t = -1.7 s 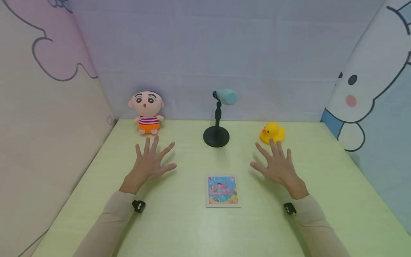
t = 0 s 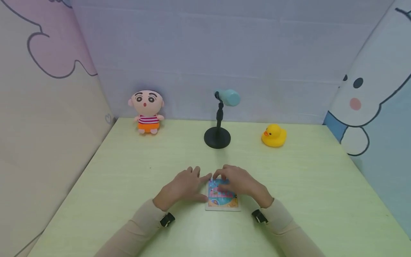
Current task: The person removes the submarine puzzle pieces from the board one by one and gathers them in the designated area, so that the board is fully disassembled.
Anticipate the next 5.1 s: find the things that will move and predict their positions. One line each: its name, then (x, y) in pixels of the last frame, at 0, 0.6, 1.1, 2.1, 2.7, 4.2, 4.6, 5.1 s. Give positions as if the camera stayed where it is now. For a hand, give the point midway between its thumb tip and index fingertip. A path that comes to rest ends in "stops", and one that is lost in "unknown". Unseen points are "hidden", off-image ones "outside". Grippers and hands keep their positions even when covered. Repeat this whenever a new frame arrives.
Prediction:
blue and purple corner puzzle piece: (213, 184) (213, 184) (213, 183) (213, 182) (223, 180) hidden hidden hidden
right hand: (215, 185) (213, 188) (212, 187) (212, 179) (226, 175) (235, 175) (219, 181) (216, 185)

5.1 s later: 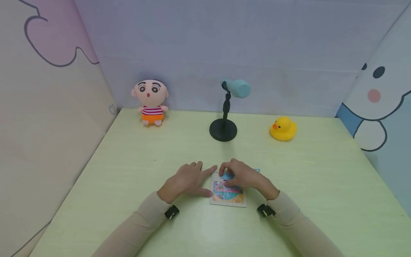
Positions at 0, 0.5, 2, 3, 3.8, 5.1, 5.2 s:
blue edge puzzle piece: (227, 176) (231, 173) (270, 172) stops
light blue corner puzzle piece: (238, 181) (238, 181) (238, 181) (238, 181) (235, 177) (284, 171) (285, 173)
right hand: (222, 181) (227, 174) (268, 170) (234, 180) (233, 179) (282, 166) (284, 168)

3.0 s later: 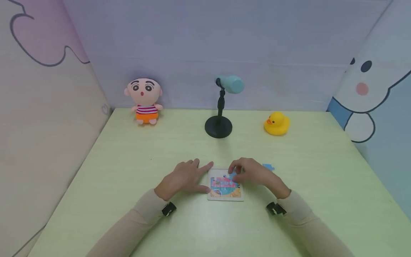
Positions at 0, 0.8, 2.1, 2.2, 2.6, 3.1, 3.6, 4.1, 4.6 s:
light blue corner puzzle piece: (233, 176) (232, 173) (280, 165) (281, 168) (285, 170) stops
right hand: (231, 177) (230, 175) (277, 161) (279, 163) (282, 166) (277, 163) (247, 166) (223, 178) (217, 185)

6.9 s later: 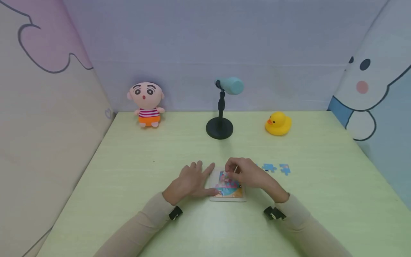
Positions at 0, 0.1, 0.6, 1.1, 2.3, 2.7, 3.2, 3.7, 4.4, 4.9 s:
submarine tail puzzle piece: (224, 177) (230, 176) (253, 180) stops
pink submarine center puzzle piece: (229, 185) (229, 185) (229, 185) (229, 185) (226, 182) (229, 180) (243, 177) (266, 181) (271, 183) (271, 183)
right hand: (227, 175) (233, 173) (255, 179) (254, 177) (225, 179) (227, 178) (243, 173) (264, 174) (263, 173) (237, 182)

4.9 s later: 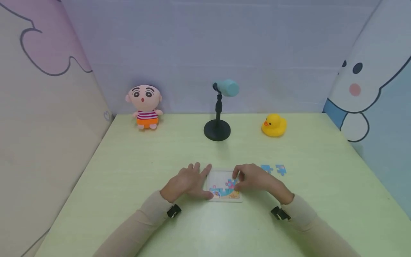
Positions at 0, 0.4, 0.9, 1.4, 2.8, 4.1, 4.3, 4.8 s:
submarine nose puzzle piece: (232, 184) (233, 183) (242, 178) (275, 179) hidden (284, 183) stops
orange and blue corner puzzle piece: (215, 193) (215, 193) (215, 193) (215, 193) (215, 193) (215, 192) (217, 191) (239, 192)
right hand: (234, 183) (234, 184) (244, 175) (275, 175) (246, 174) (215, 188) (218, 185) (242, 186)

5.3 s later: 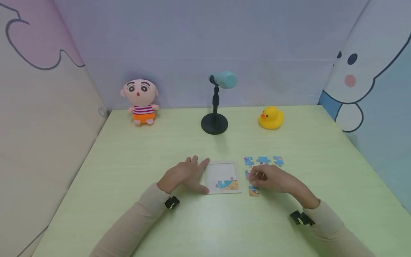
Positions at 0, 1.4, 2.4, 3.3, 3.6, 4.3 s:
blue and sand edge puzzle piece: (223, 185) (224, 186) (268, 190) hidden hidden (271, 191)
yellow-orange corner puzzle piece: (234, 185) (234, 185) (234, 185) (234, 185) (233, 184) (245, 183)
right hand: (251, 183) (227, 183) (269, 186) (237, 183) (232, 184) (245, 177)

